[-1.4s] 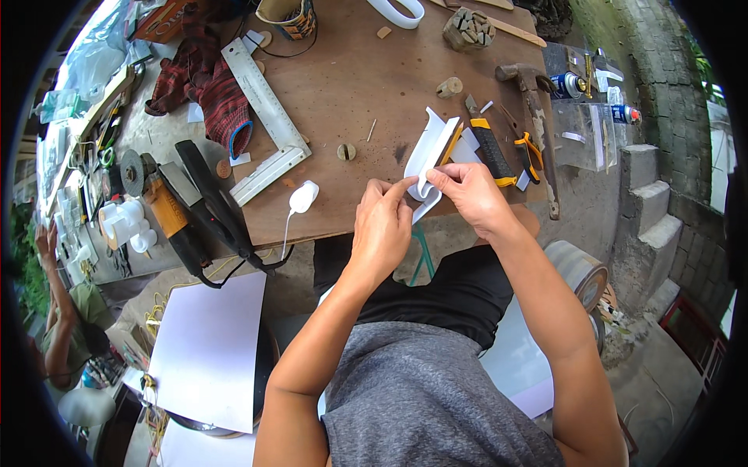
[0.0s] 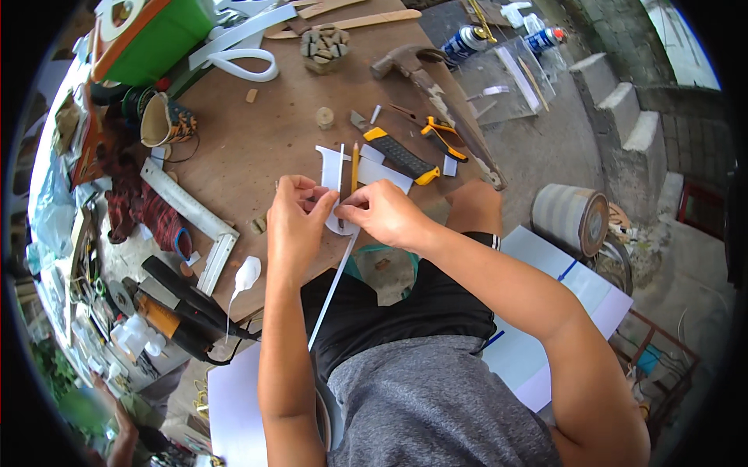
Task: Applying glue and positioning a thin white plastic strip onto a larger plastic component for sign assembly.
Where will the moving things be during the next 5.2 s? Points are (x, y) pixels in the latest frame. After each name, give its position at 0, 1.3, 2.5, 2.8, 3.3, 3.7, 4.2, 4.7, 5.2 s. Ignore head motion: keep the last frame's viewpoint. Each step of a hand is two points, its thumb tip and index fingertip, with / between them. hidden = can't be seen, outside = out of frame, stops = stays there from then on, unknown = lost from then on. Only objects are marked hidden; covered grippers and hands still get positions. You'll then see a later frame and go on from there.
right hand: (337, 212)/(346, 215) (352, 203)/(341, 196) (367, 175)/(363, 158) (376, 192)/(368, 179) (366, 206)/(350, 195) (363, 208)/(354, 200) (392, 223)/(381, 205) (405, 245)/(395, 228) (451, 230)/(449, 224)

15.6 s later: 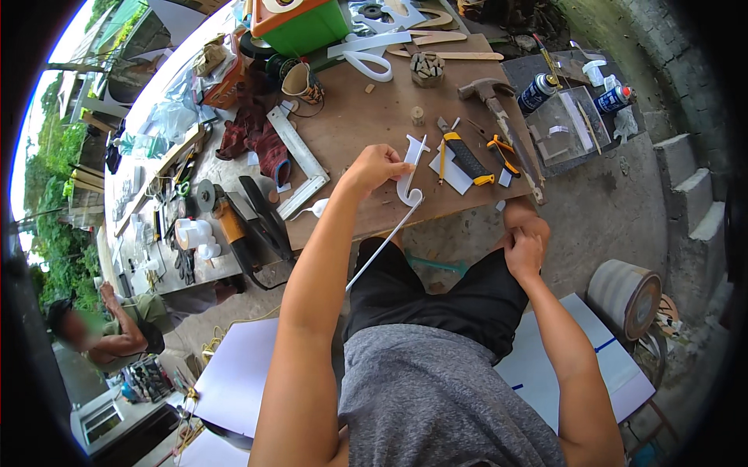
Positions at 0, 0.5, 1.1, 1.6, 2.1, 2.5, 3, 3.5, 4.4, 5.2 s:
white plastic letter piece with curled edging strip: (409, 168) (410, 170) (409, 174) (412, 176) (409, 177) (407, 177) (406, 179) (407, 178) (420, 180) (421, 179)
small white glue bottle with long thin nozzle: (320, 208) (320, 208) (320, 208) (320, 208) (320, 208) (320, 208) (320, 208) (318, 219) (356, 215) (361, 208)
left hand: (412, 169)/(400, 164) (414, 171)/(411, 164) (412, 171)/(411, 169) (412, 175)/(411, 174) (409, 177)/(409, 176) (404, 179)/(403, 175) (347, 250)/(346, 247) (327, 235)/(308, 214) (360, 241)/(357, 207) (363, 239)/(363, 201)
right hand: (509, 233)/(511, 231) (512, 236)/(511, 235) (511, 241)/(509, 239) (430, 176)/(432, 176) (416, 168)/(416, 177) (413, 171)/(413, 180) (412, 174)/(412, 179) (412, 175)/(413, 180) (426, 169)/(426, 177) (429, 167)/(428, 175)

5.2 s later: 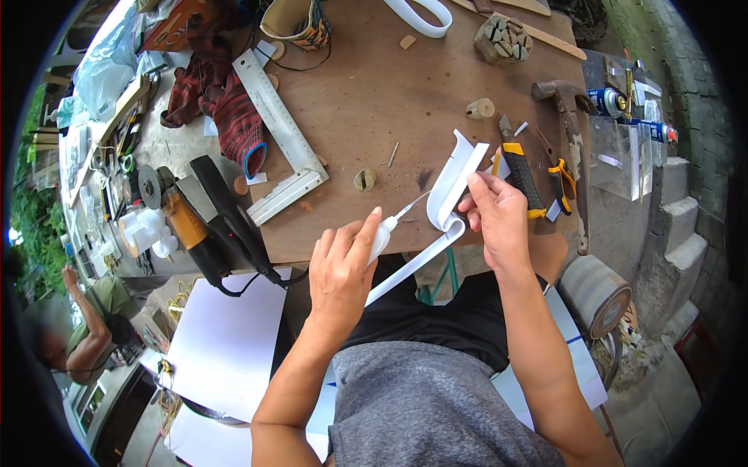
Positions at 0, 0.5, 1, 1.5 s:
small white glue bottle with long thin nozzle: (381, 237) (376, 246) (328, 258) (305, 221)
left hand: (368, 253)/(376, 211) (368, 258)/(373, 220) (337, 262)/(327, 235) (324, 210)/(309, 200)

